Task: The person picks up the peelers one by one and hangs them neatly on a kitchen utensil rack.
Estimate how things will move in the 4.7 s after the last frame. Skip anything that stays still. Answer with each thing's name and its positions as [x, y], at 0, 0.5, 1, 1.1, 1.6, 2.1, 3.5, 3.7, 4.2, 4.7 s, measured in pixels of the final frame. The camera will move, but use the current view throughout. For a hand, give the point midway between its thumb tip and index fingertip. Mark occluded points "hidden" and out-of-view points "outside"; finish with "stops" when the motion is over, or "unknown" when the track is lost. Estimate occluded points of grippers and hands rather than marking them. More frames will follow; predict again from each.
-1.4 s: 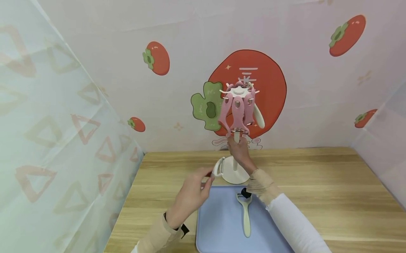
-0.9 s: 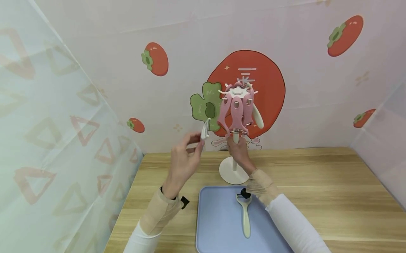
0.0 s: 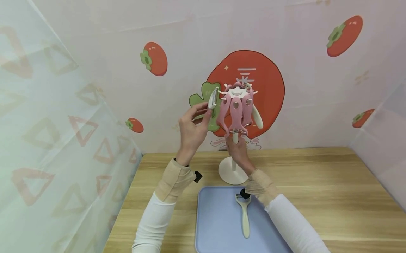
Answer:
white Y-shaped peeler: [244, 212] [244, 212] [244, 212] [244, 212] [244, 212] [244, 212] [246, 212] [245, 211] [240, 205] [225, 201]
left hand: [207, 107] [211, 105] [214, 106] [214, 107] [215, 109] [210, 117] [243, 219] [242, 218] [234, 213] [221, 208]

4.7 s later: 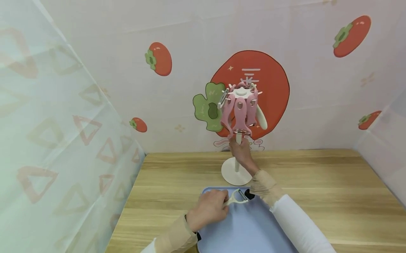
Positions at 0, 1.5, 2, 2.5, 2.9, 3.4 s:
white Y-shaped peeler: [228, 202] [231, 131] [237, 123] [240, 124] stops
left hand: [224, 208] [231, 137] [237, 128] [240, 128] [239, 128] [237, 128]

